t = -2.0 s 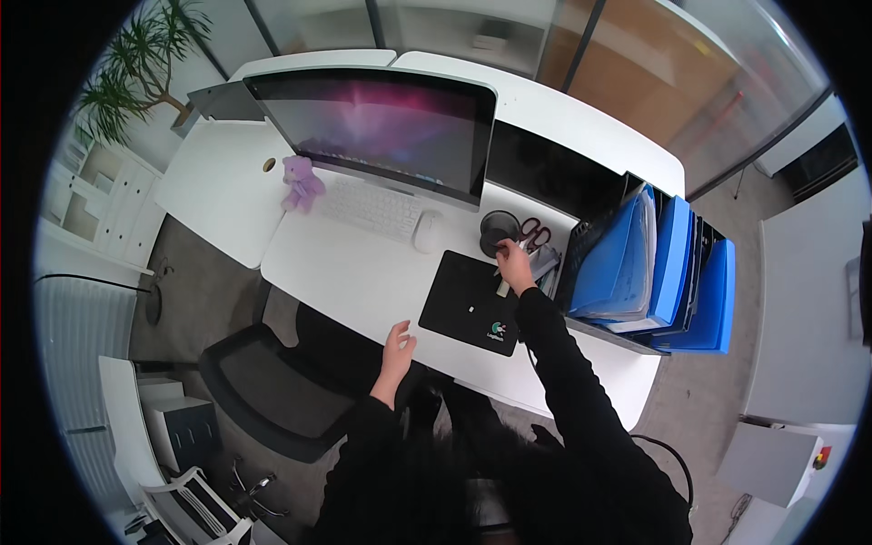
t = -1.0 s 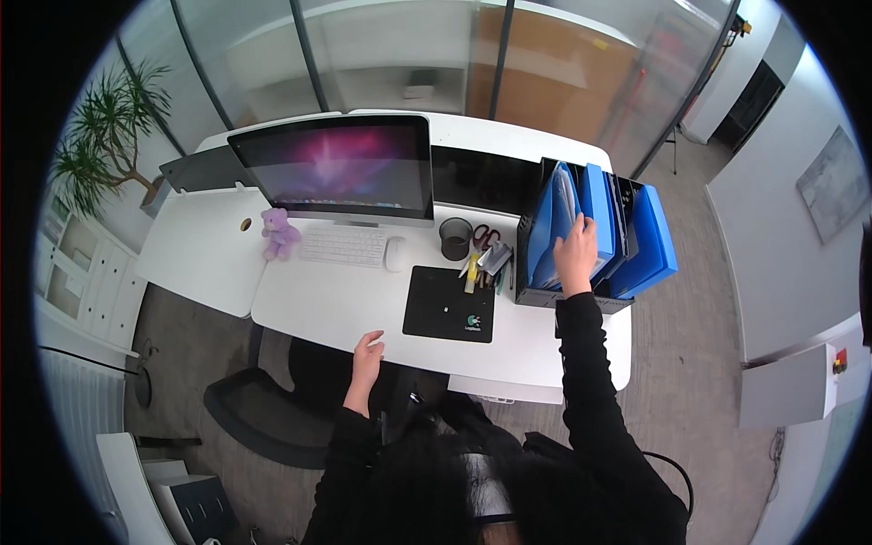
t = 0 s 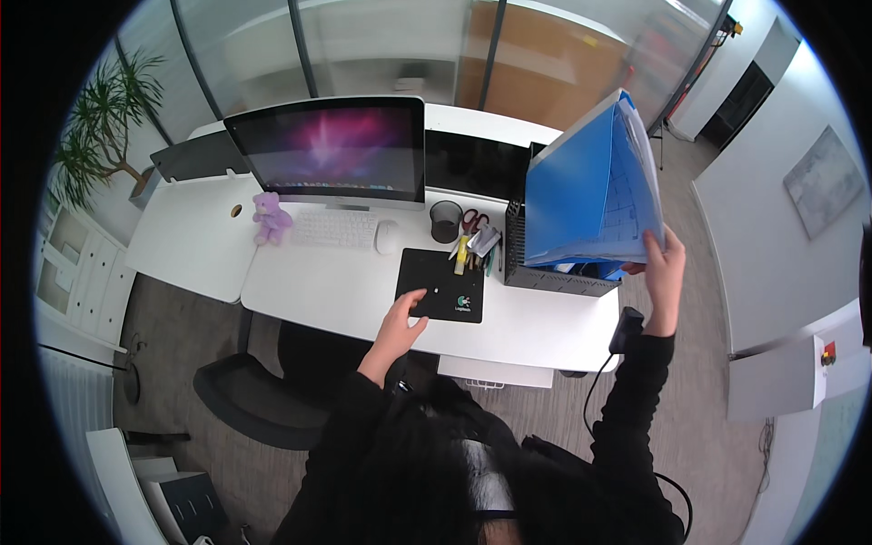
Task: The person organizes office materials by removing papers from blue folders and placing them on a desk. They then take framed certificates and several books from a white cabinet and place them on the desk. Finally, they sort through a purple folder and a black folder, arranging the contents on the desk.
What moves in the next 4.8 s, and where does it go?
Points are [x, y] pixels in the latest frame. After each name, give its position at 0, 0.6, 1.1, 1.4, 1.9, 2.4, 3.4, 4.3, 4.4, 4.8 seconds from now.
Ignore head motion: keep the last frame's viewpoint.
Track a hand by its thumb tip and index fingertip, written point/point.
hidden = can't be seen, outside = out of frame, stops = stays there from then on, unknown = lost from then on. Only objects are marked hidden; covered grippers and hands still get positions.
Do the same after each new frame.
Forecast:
blue clip folder: [583, 188] [468, 264] [361, 279] [348, 298] [351, 294] [348, 282] [347, 282] [353, 274] [353, 275] [362, 284]
stack of printed forms with tables: [635, 184] [440, 186] [427, 301] [420, 309] [419, 313] [415, 314] [421, 309] [426, 308] [427, 309] [432, 303]
left hand: [425, 320]/[422, 294] [382, 305]/[370, 273] [342, 334]/[351, 345] [341, 353]/[364, 370] [336, 341]/[357, 350] [335, 332]/[343, 340] [379, 326]/[369, 323] [382, 314]/[376, 326] [383, 317]/[375, 325] [407, 337]/[394, 331]
right hand: [649, 230]/[642, 226] [564, 246]/[553, 246] [478, 261]/[479, 261] [457, 264]/[460, 257] [460, 305]/[469, 294] [456, 311]/[469, 306] [463, 294]/[468, 291] [464, 302]/[472, 293] [462, 308]/[471, 302] [465, 317]/[472, 312]

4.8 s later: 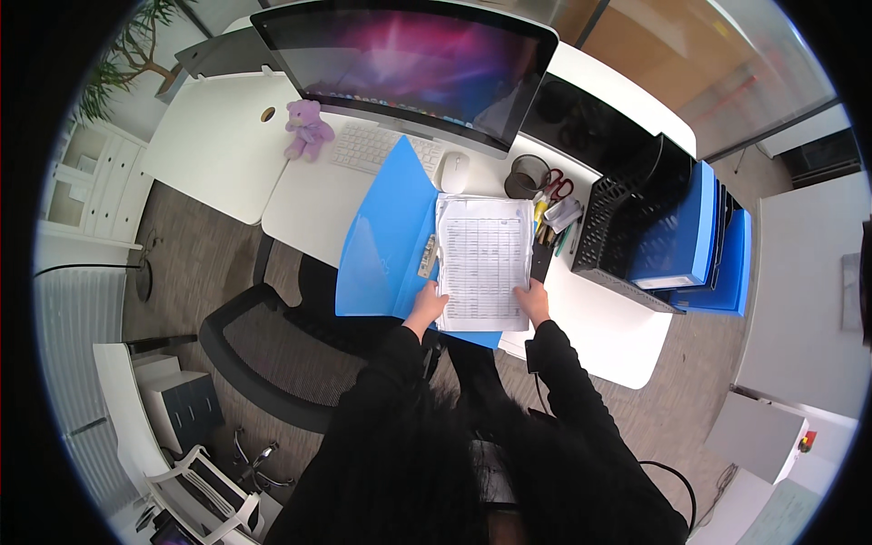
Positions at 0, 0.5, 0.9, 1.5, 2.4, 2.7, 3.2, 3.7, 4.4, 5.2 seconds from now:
blue clip folder: [406, 245] [406, 245] [386, 254] [356, 251] stops
stack of printed forms with tables: [484, 263] [521, 269] [521, 258] [519, 250] [497, 277] [494, 269] [478, 254] [494, 258] stops
blue box file with white label: [681, 232] [681, 232] [681, 232] [681, 232] [681, 232] [681, 232] [681, 232] [682, 226] [715, 236] [724, 283]
left hand: [448, 295]/[434, 282] [368, 280]/[352, 253] [310, 278]/[307, 269] [374, 307]/[356, 277] [433, 281]/[427, 276] [425, 274]/[424, 274] [433, 284]/[426, 275] [421, 267]/[405, 254] [472, 264]/[470, 239] [589, 316]/[610, 286]
right hand: [517, 289]/[524, 283] [552, 300]/[553, 291] [552, 292]/[550, 286] [545, 293]/[541, 281] [519, 319]/[516, 306] [530, 302]/[528, 294] [580, 300]/[586, 287] [654, 263]/[676, 259] [696, 281]/[704, 282] [705, 402]/[718, 384]

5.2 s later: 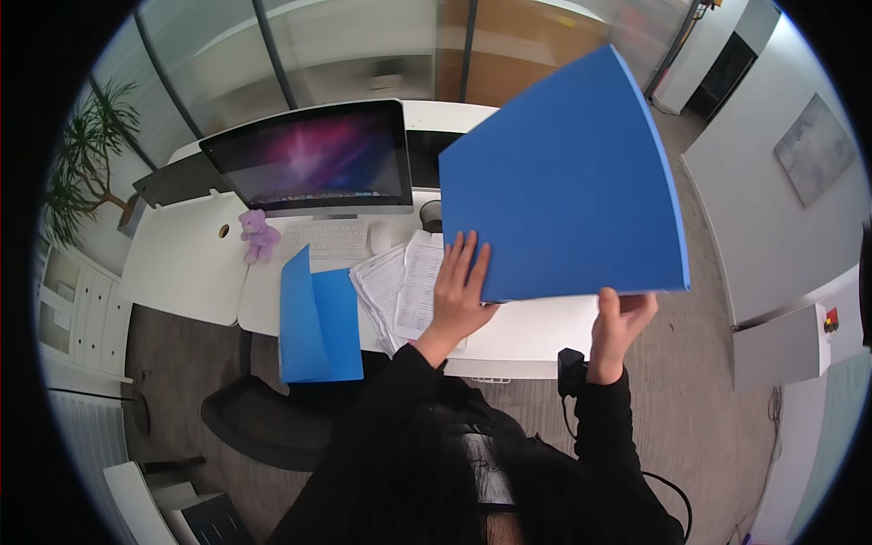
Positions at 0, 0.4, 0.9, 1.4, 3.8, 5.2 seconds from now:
blue box file with white label: [565, 191] [451, 241] [429, 300] [438, 308] [487, 222] [398, 233]
stack of plain white sheets: hidden hidden hidden hidden [340, 254] [413, 285]
left hand: [497, 285]/[489, 246] [417, 313]/[407, 290] [410, 358]/[384, 321] [418, 359]/[403, 325] [322, 296]/[319, 290] [324, 303]/[343, 294]
right hand: [605, 281]/[617, 266] [490, 294]/[508, 264] [478, 312]/[475, 315] [489, 308]/[478, 316] [561, 287]/[565, 269] [500, 273]/[492, 256]

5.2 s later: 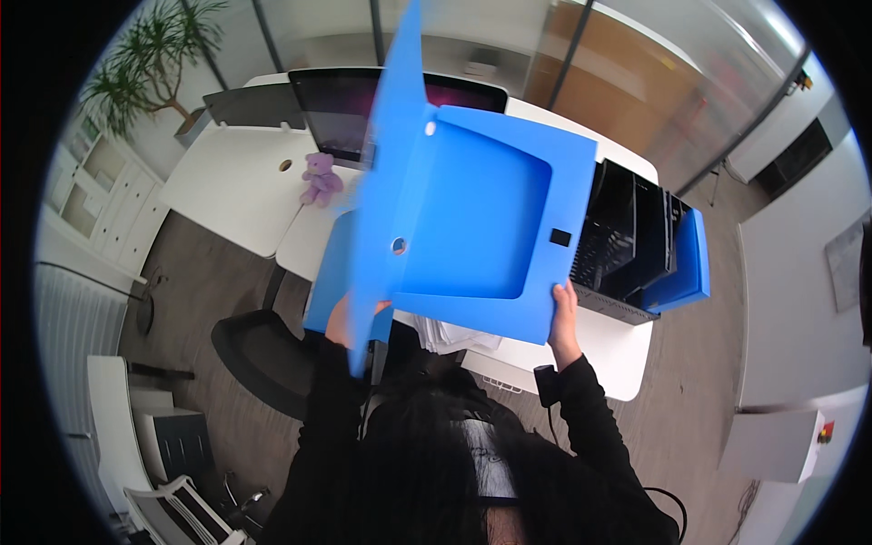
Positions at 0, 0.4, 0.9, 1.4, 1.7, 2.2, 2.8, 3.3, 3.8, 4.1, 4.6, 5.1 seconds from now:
blue box file with white label: [470, 218] [371, 236] [349, 253] [354, 250] stops
navy clipboard folder: [670, 238] [670, 238] [670, 238] [657, 239] [663, 246] [702, 247] [507, 255] [469, 286] [468, 290] [461, 307] [406, 277] [414, 279]
stack of printed text documents: hidden hidden hidden hidden hidden hidden hidden hidden hidden [465, 289] [467, 295] [478, 302]
left hand: [377, 264]/[397, 260] [335, 283]/[332, 279] [352, 292]/[342, 295] [339, 289]/[320, 284] [360, 267]/[344, 247] [570, 324]/[592, 278] [447, 297]/[450, 288] [429, 341]/[417, 290] [427, 340]/[414, 309] [404, 321]/[396, 317] [392, 326]/[392, 336] [449, 338]/[455, 328]
right hand: [555, 286]/[551, 267] [454, 270]/[455, 256] [589, 285]/[594, 271] [638, 270]/[648, 271] [665, 269]/[663, 275] [738, 304]/[728, 295] [571, 283]/[594, 263] [521, 301]/[513, 297] [518, 309]/[509, 307] [509, 324]/[507, 320] [510, 345]/[514, 335] [513, 335]/[516, 332]

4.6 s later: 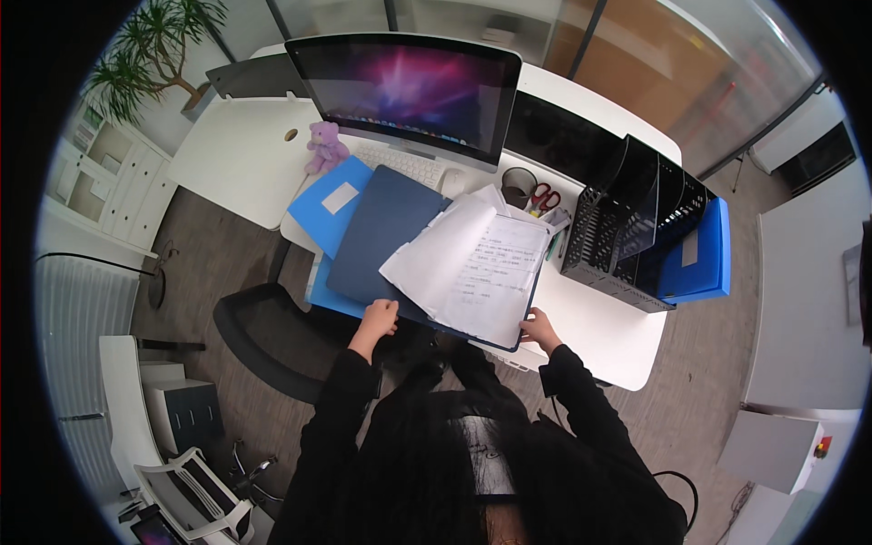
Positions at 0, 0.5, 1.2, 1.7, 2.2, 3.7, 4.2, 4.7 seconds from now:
navy clipboard folder: [409, 252] [417, 254] [428, 252] [430, 251] [428, 249] [469, 267] [488, 277] [442, 248]
stack of printed text documents: [474, 270] [487, 276] [491, 277] [493, 277] [493, 279] [553, 276] [556, 298] [544, 270]
left hand: [395, 301]/[396, 311] [454, 315]/[461, 305] [453, 276]/[440, 268] [453, 274]/[443, 266] [452, 272]/[443, 267] [426, 303]/[416, 294] [440, 304]/[427, 306] [373, 283]/[382, 283]
right hand: [518, 324]/[522, 313] [522, 314]/[525, 310] [514, 325]/[524, 321] [514, 320]/[526, 316] [512, 317]/[517, 317] [592, 313]/[589, 305] [567, 329]/[566, 320] [555, 308]/[555, 305]

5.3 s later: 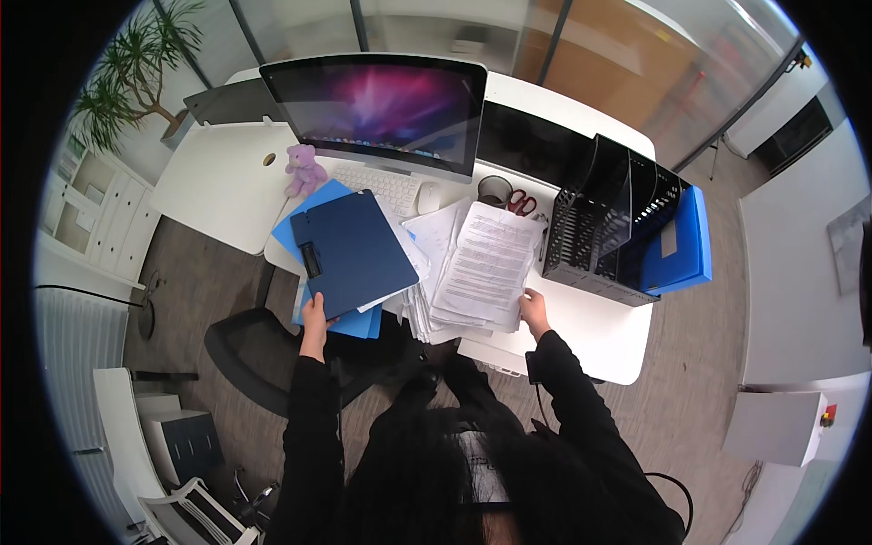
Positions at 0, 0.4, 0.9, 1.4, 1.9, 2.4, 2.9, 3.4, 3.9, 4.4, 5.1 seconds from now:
navy clipboard folder: [353, 253] [365, 239] stops
bright blue box file with white label: [680, 243] [680, 243] [682, 245] [716, 246] [694, 274] [538, 270] [492, 263] [465, 276] [413, 239] [438, 230] [471, 249]
white sheets with handwriting: hidden hidden hidden hidden hidden hidden hidden hidden [445, 249] [455, 235] [478, 244]
left hand: [320, 291]/[327, 296] [341, 295]/[332, 293] [320, 287]/[310, 280] [330, 259]/[328, 248] [487, 276]/[494, 239] [444, 315]/[456, 251] [412, 310]/[409, 259] [397, 310]/[385, 273] [318, 277]/[346, 267] [375, 280]/[379, 283] [428, 269]/[425, 257]
right hand: [520, 296]/[516, 294] [534, 300]/[542, 292] [681, 275]/[699, 280] [733, 289]/[739, 290] [759, 340]/[750, 325] [636, 266]/[617, 260] [587, 242]/[568, 235] [529, 265]/[519, 252] [530, 281]/[525, 255] [539, 289]/[546, 244] [553, 317]/[562, 266]

